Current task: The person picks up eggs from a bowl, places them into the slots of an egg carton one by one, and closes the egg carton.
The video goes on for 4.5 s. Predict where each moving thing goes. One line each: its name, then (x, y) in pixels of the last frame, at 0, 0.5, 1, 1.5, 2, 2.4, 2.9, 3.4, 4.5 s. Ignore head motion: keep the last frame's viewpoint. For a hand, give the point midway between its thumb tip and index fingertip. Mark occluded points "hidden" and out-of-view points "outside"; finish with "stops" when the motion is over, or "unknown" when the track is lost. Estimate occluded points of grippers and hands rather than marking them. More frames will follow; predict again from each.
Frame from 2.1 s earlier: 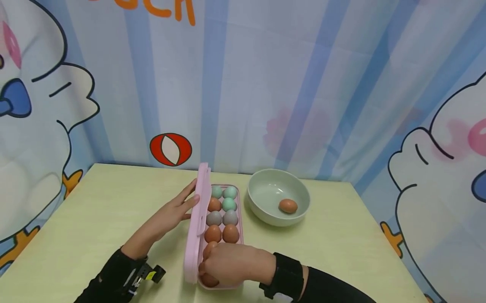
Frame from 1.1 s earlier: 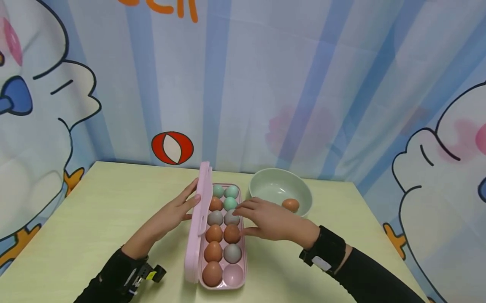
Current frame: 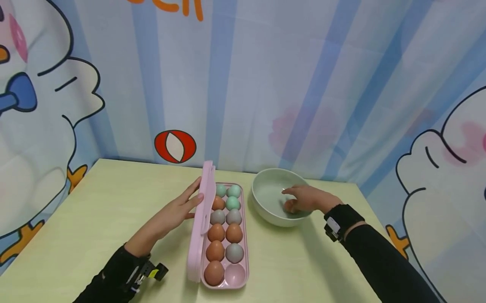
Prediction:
brown egg: (291, 206) (289, 207) (286, 202) (274, 197) (255, 217) (245, 243) (242, 261) (237, 273) (236, 275)
right hand: (281, 197) (283, 205) (279, 200) (268, 196) (251, 214) (243, 237) (239, 254) (236, 265) (234, 267)

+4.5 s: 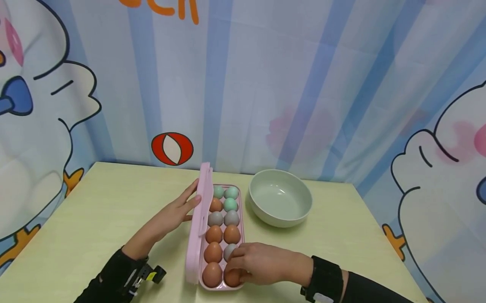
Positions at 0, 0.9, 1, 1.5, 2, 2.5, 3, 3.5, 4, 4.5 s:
left hand: (203, 184) (203, 184) (203, 185) (203, 184) (204, 184) (200, 184) (198, 184) (209, 191) (219, 194) (225, 200)
right hand: (232, 268) (233, 239) (235, 229) (242, 213) (241, 216) (239, 216) (233, 214) (230, 188) (231, 189) (234, 199)

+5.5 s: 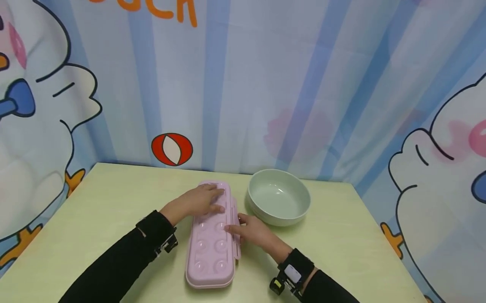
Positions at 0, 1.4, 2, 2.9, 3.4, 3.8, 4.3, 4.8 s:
left hand: (225, 197) (227, 198) (227, 199) (226, 199) (225, 202) (225, 218) (229, 241) (230, 244)
right hand: (229, 216) (226, 203) (226, 204) (226, 204) (229, 211) (229, 222) (231, 230) (229, 231)

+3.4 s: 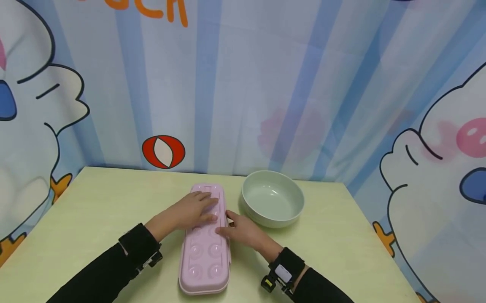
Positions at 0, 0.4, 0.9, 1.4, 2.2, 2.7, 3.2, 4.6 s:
left hand: (219, 205) (219, 221) (223, 245) (224, 248) unknown
right hand: (222, 214) (223, 225) (225, 234) (222, 234) (222, 234) (222, 232) (222, 232) (228, 256)

